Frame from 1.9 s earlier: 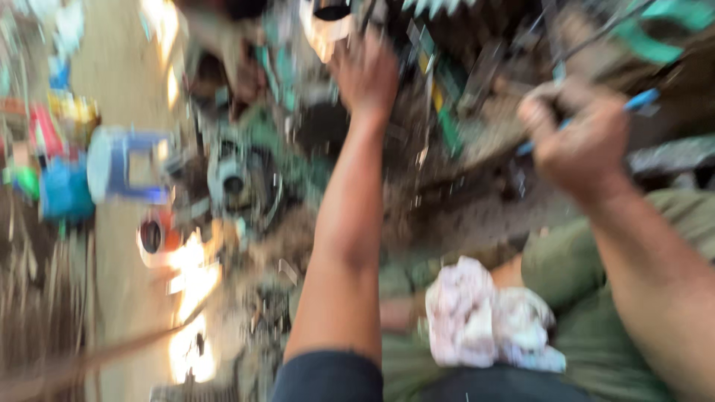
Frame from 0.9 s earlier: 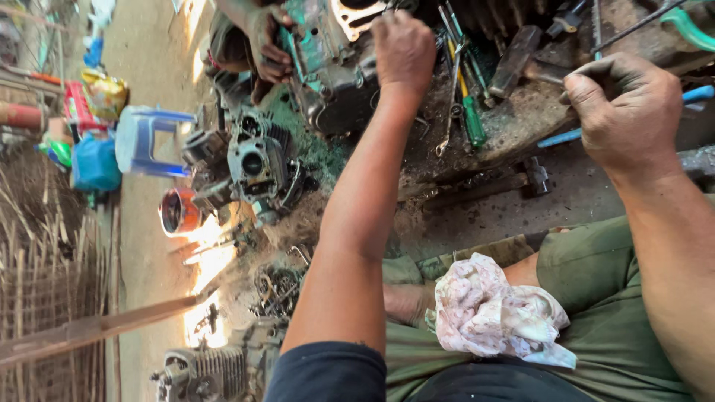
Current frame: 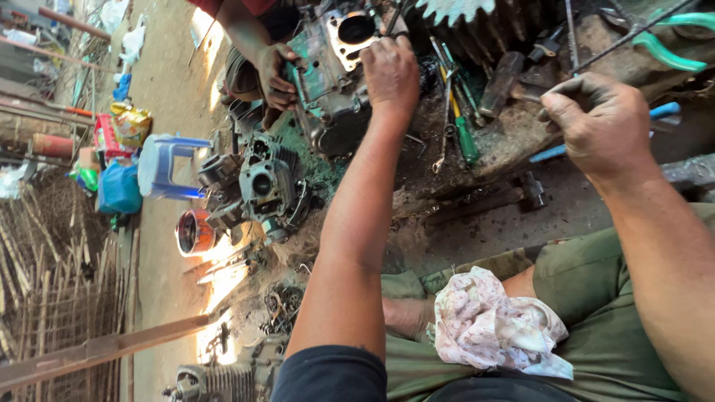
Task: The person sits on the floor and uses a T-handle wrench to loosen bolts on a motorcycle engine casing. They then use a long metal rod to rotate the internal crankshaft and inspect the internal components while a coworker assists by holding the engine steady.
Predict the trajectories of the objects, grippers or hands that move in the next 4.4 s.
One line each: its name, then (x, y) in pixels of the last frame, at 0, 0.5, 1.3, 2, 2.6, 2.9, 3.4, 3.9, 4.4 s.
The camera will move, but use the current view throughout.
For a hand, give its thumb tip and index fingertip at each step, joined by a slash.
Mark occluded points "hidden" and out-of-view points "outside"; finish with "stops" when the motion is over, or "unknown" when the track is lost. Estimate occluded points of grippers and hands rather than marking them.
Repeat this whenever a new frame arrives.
long engine bolt: hidden hidden (356, 52) (355, 48) (356, 52) (373, 59) (408, 74) (454, 141) (275, 271)
left hand: (396, 58)/(394, 58) (397, 58)/(394, 61) (394, 56)/(387, 69) (391, 47)/(382, 53) (397, 52)/(389, 66) (401, 70)/(395, 86) (430, 106)/(407, 92) (455, 171)/(454, 163) (292, 271)/(281, 269)
right hand: (548, 99)/(546, 99) (549, 99)/(547, 102) (527, 109)/(529, 111) (527, 110)/(529, 110) (528, 113)/(532, 113) (528, 114)/(533, 114) (526, 121)/(535, 115) (528, 124)/(538, 118) (483, 138)/(491, 127)

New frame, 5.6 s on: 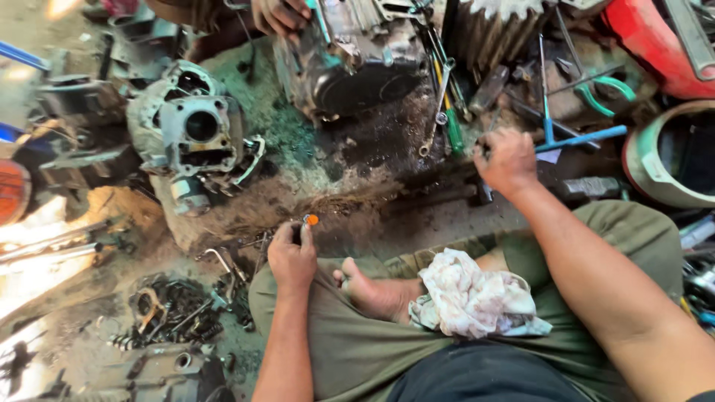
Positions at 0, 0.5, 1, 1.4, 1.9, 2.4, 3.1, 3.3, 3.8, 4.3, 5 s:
wooden-handled hammer: (452, 193) (452, 193) (441, 196) (455, 219) (531, 154) outside outside outside (460, 49) (443, 25) (422, 37)
dark engine side cover: (366, 80) (366, 80) (366, 80) (366, 80) (359, 96) (359, 92) (357, 88) (357, 87) (355, 89) (344, 84) (347, 94)
left hand: (306, 223)/(303, 226) (309, 223)/(306, 227) (315, 228)/(310, 229) (315, 159)/(316, 165) (321, 125)/(330, 138) (326, 125)/(335, 139) (325, 126)/(334, 140) (326, 126)/(335, 138) (328, 126)/(337, 138) (310, 119)/(304, 131) (317, 123)/(290, 114)
right hand: (477, 149)/(484, 143) (467, 177)/(477, 168) (427, 206)/(440, 196) (444, 207)/(463, 200) (552, 204)/(548, 175) (461, 31)/(464, 14) (467, 29)/(479, 6) (463, 29)/(474, 6) (484, 49)/(492, 26) (468, 61)/(474, 28) (456, 68)/(464, 35)

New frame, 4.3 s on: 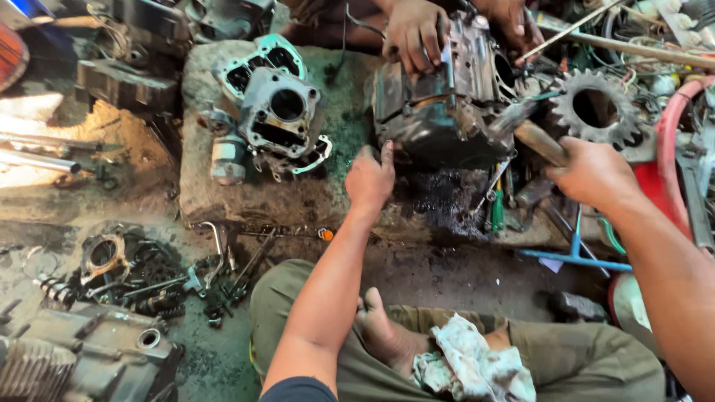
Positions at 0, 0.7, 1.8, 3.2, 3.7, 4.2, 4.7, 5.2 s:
wooden-handled hammer: (536, 137) (517, 137) (592, 127) (596, 172) stops
dark engine side cover: (447, 138) (445, 147) (436, 140) (451, 144) (451, 172) (442, 245) (421, 242) (370, 217)
left hand: (392, 148)/(372, 154) (397, 155)/(368, 133) (397, 155)/(367, 129) (401, 163)/(368, 140) (403, 177)/(378, 157) (366, 212)/(366, 202) (338, 229)/(340, 225) (284, 223)/(285, 221)
right hand: (547, 172)/(557, 152) (535, 172)/(548, 152) (592, 143)/(624, 145) (520, 140)/(490, 141) (514, 179)/(486, 175) (512, 300)/(508, 247) (517, 286)/(507, 254) (489, 299)/(491, 289)

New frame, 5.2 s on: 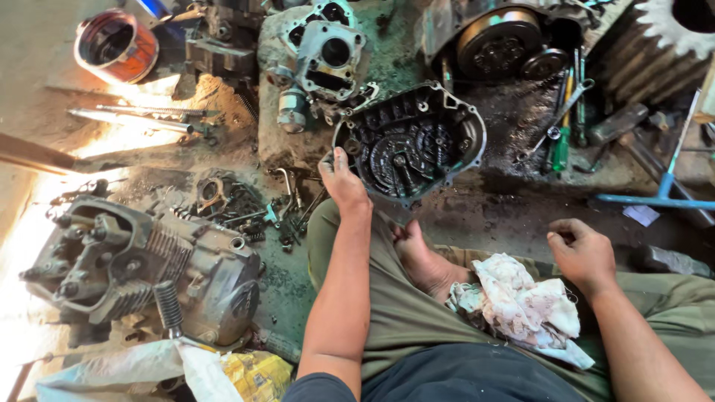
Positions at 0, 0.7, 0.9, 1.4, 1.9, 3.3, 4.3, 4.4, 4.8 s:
dark engine side cover: (409, 143) (231, 85) (221, 103) (211, 100) (241, 10) (243, 25) stops
left hand: (334, 151)/(336, 151) (193, 145)/(213, 147) (188, 154)/(206, 161) (195, 138)/(202, 157) (222, 45)/(223, 68) (420, 101)/(425, 117) (424, 104)/(412, 116) (424, 102)/(413, 114) (435, 102)/(426, 115)
right hand: (552, 234)/(557, 225) (549, 234)/(555, 228) (551, 233)/(556, 229) (540, 234)/(545, 228) (534, 235)/(540, 231) (528, 232)/(528, 227) (523, 237)/(523, 235) stops

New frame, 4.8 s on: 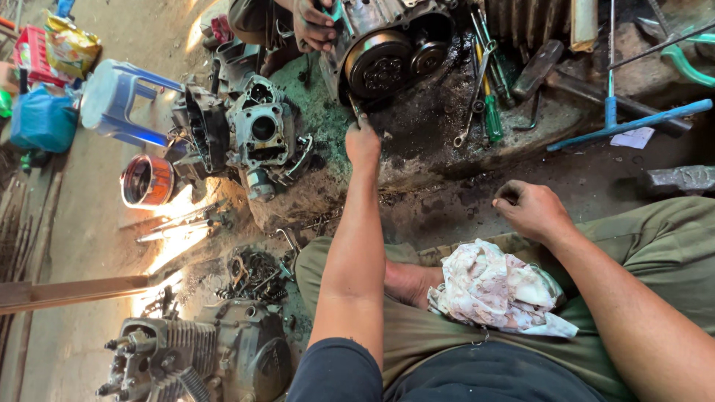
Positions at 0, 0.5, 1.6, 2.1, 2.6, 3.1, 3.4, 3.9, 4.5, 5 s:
motorcycle engine crankcase: (385, 39) (390, 28) (375, 44) (391, 77) stops
left hand: (362, 114)/(367, 125) (375, 116)/(385, 130) (356, 124)/(346, 126) (401, 76)/(402, 88) (409, 79)/(398, 97) (438, 91)/(420, 111) (446, 98)/(417, 120) (407, 165)/(408, 172) (421, 170)/(418, 169) (425, 175)/(416, 173)
right hand: (496, 203)/(500, 198) (497, 201)/(503, 195) (495, 209)/(501, 201) (495, 206)/(500, 201) (496, 203)/(501, 198) (496, 199)/(502, 194) (501, 195)/(507, 189) (507, 193)/(514, 184) stops

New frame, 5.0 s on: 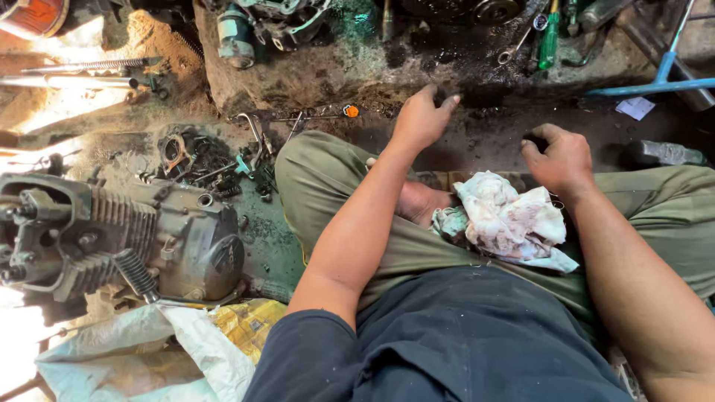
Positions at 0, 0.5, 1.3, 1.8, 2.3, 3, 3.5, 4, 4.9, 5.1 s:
stained white rag: (508, 220) (508, 220) (498, 208) (500, 212) (505, 214) (506, 220) (510, 221) (510, 223) (517, 236) (516, 238)
left hand: (458, 97)/(440, 97) (461, 101)/(447, 100) (501, 229)/(511, 230) (512, 225)/(502, 221) (496, 225)/(501, 219) (518, 212)/(509, 210) (530, 206)/(516, 204) (524, 201)/(515, 200) (524, 219)/(522, 203) (536, 254)/(530, 210)
right hand: (525, 144)/(531, 135) (518, 142)/(526, 133) (516, 138)/(524, 131) (513, 137)/(520, 131) (511, 137)/(518, 131) (512, 136)/(519, 131) (516, 136)/(521, 131) (517, 137)/(521, 132) (531, 141)/(539, 140) (534, 144)/(540, 144)

